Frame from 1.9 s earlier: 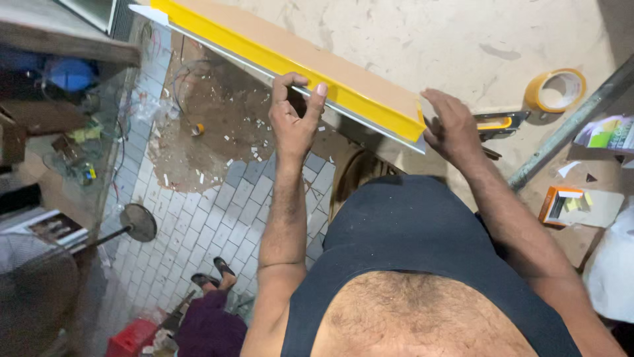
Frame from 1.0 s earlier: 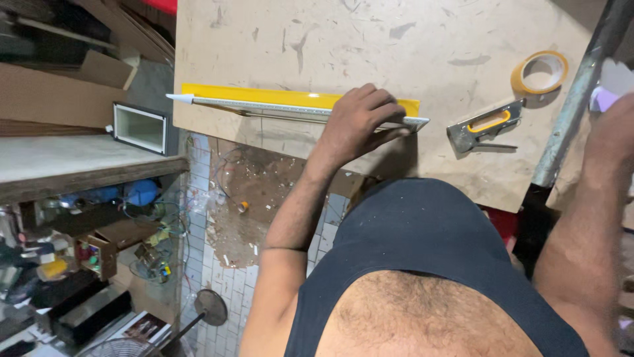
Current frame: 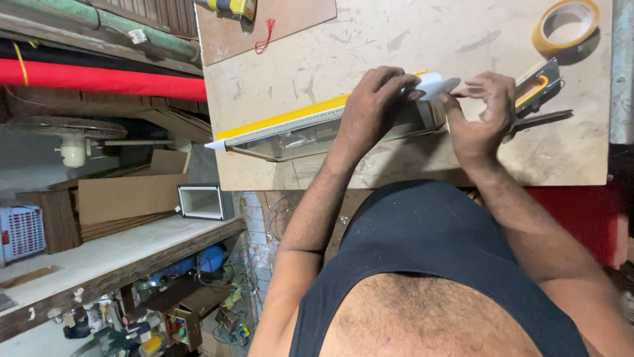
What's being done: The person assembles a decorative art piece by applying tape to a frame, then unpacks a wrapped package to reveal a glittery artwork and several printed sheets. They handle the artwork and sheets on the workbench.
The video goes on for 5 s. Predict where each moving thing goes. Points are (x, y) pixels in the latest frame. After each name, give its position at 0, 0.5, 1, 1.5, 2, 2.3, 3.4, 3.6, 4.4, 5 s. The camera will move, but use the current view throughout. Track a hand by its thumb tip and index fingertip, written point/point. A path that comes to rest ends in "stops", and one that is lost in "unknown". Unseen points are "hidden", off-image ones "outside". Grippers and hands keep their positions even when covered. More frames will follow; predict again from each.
yellow-taped picture frame: (322, 121) (320, 146) (336, 151) (338, 148) (341, 152) (340, 155) (339, 162) (348, 183) outside outside
white paper corner protector: (434, 86) (412, 134) (421, 147) (428, 142) (431, 139) (431, 139) (430, 159) (444, 200) outside outside
staple gun with yellow grip: (532, 94) (532, 94) (532, 94) (532, 94) (512, 128) (470, 151) (541, 133) stops
left hand: (412, 95)/(413, 76) (382, 156)/(380, 121) (373, 187)/(358, 163) (422, 161)/(423, 128) (427, 150)/(423, 134) (428, 150)/(422, 132) (345, 203)/(359, 179) (347, 231)/(360, 207) (534, 277)/(584, 257) (533, 228)/(584, 218)
right hand: (442, 96)/(462, 85) (418, 139)/(433, 123) (433, 148)/(429, 147) (440, 145)/(433, 144) (496, 154)/(511, 128) (453, 157)/(472, 152) (453, 130)/(450, 138) (423, 136)/(412, 153) outside outside

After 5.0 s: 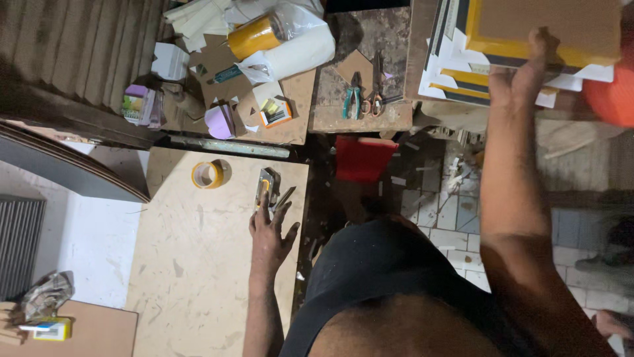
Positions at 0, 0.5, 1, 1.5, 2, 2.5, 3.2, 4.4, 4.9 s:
yellow-taped picture frame: (543, 28) (523, 58) (507, 39) (507, 39) (507, 39) hidden hidden hidden hidden
left hand: (296, 227)/(287, 203) (288, 228)/(287, 206) (351, 249)/(365, 232) outside outside outside outside outside outside
right hand: (537, 36)/(534, 25) (520, 71)/(507, 107) (446, 298)/(456, 308) outside outside outside outside outside outside

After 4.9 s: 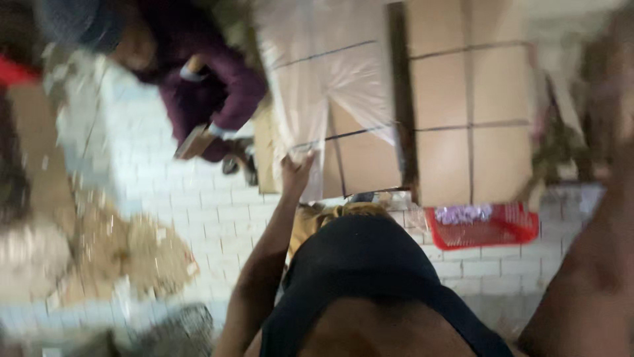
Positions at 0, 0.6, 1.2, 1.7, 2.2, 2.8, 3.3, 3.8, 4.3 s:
wrapped bundle of art boards: (335, 94) (335, 94) (297, 114) (259, 133) (279, 134) (271, 174) (257, 191) (130, 213) outside
clear plastic wrapping: (327, 74) (327, 74) (283, 86) (254, 117) (272, 116) (267, 164) (255, 185) (126, 207) outside
black tying string: (335, 137) (335, 137) (327, 140) (287, 172) (294, 170) (272, 208) (248, 216) (143, 220) (27, 244)
left hand: (311, 155)/(297, 150) (305, 164)/(278, 154) (304, 159)/(289, 143) (245, 192)/(240, 173) (253, 197)/(263, 196) (219, 229)/(239, 223) (183, 245)/(209, 226) (80, 237)/(102, 217) outside/(9, 257)
right hand: (610, 129)/(615, 140) (468, 127)/(482, 120) (347, 153)/(383, 145) (305, 214)/(330, 216) (345, 55)/(369, 55) (314, 88)/(341, 96) (222, 121)/(247, 121) (84, 146)/(116, 142) outside/(7, 147)

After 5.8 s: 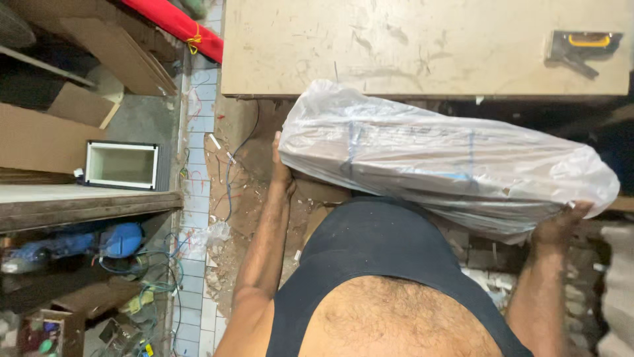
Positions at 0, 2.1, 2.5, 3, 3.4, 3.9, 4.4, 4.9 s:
wrapped bundle of art boards: (441, 164) (418, 22) (413, 27) stops
teal and red utility knife: hidden hidden hidden (432, 4) outside outside outside outside
clear plastic wrapping: (446, 164) (446, 16) outside outside outside outside outside outside
black tying string: (352, 149) outside (415, 2) stops
left hand: (274, 139)/(297, 132) (438, 23)/(421, 31) (436, 25)/(422, 31) (438, 25)/(427, 30) (475, 56)/(449, 53) (505, 46)/(486, 43) (554, 46)/(539, 40) (528, 89)/(527, 85)

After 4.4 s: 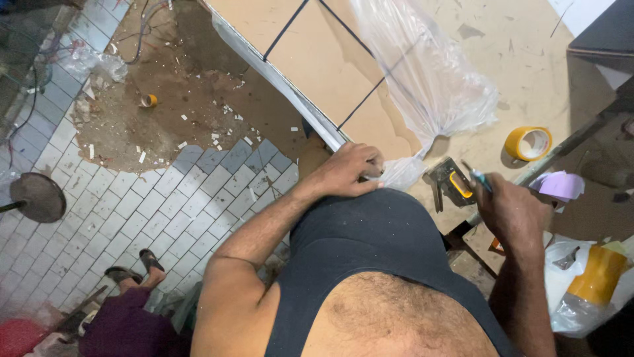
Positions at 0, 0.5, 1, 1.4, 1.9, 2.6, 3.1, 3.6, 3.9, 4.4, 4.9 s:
teal and red utility knife: (479, 178) (486, 119) (495, 121) (467, 166) (438, 133) (400, 80) outside outside outside (469, 9) (439, 58)
clear plastic wrapping: (431, 74) (452, 69) (446, 60) (424, 18) stops
black tying string: (349, 35) (349, 35) (349, 35) (349, 35) (349, 35) (349, 35) (347, 39) (346, 38) (335, 18) (342, 33) (338, 38)
left hand: (381, 189)/(383, 174) (371, 191)/(377, 186) (351, 187)/(352, 176) (421, 113)/(433, 102) (429, 119)/(412, 109) outside outside outside outside (404, 53)/(403, 40) (415, 47)/(406, 46)
right hand: (469, 184)/(483, 190) (466, 116)/(479, 124) (474, 114)/(487, 116) (465, 157)/(460, 152) (432, 128)/(433, 137) (387, 80)/(394, 86) outside outside outside (466, 17)/(476, 15) (427, 55)/(436, 55)

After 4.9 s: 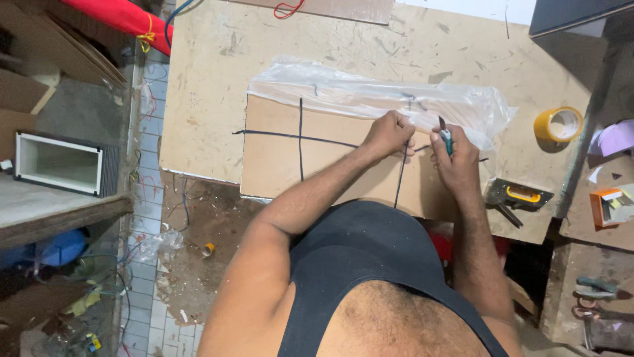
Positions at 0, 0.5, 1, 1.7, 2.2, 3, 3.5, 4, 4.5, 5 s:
teal and red utility knife: (446, 139) (405, 144) (404, 174) (479, 131) (495, 114) (506, 115) (508, 137) stops
clear plastic wrapping: (386, 97) (386, 97) (386, 97) (389, 88) (384, 88) (366, 83) (303, 224) stops
black tying string: (342, 143) (335, 143) (319, 158) (234, 188) (368, 179) (368, 179) (368, 179) (368, 179) hidden hidden
glittery artwork board with brown back: hidden hidden hidden (377, 148) (377, 148) (377, 148) (372, 144) (390, 139) (368, 126) (392, 143)
printed paper sheet: hidden hidden hidden hidden hidden hidden hidden hidden (232, 53) (252, 36)
left hand: (413, 128)/(405, 128) (400, 152)/(396, 152) (284, 169)/(271, 167) (204, 181)/(197, 181) (292, 100)/(278, 85) (254, 46)/(250, 53) (257, 146)/(241, 135) (221, 146)/(213, 137) (160, 175)/(201, 135) (263, 118)/(213, 92)
right hand: (431, 136)/(439, 130) (421, 143)/(423, 138) (415, 171)/(424, 167) (485, 131)/(484, 129) (489, 109)/(491, 107) (483, 95)/(505, 95) (464, 170)/(472, 165) (494, 186)/(506, 171) (499, 193)/(508, 161) (488, 182)/(506, 165)

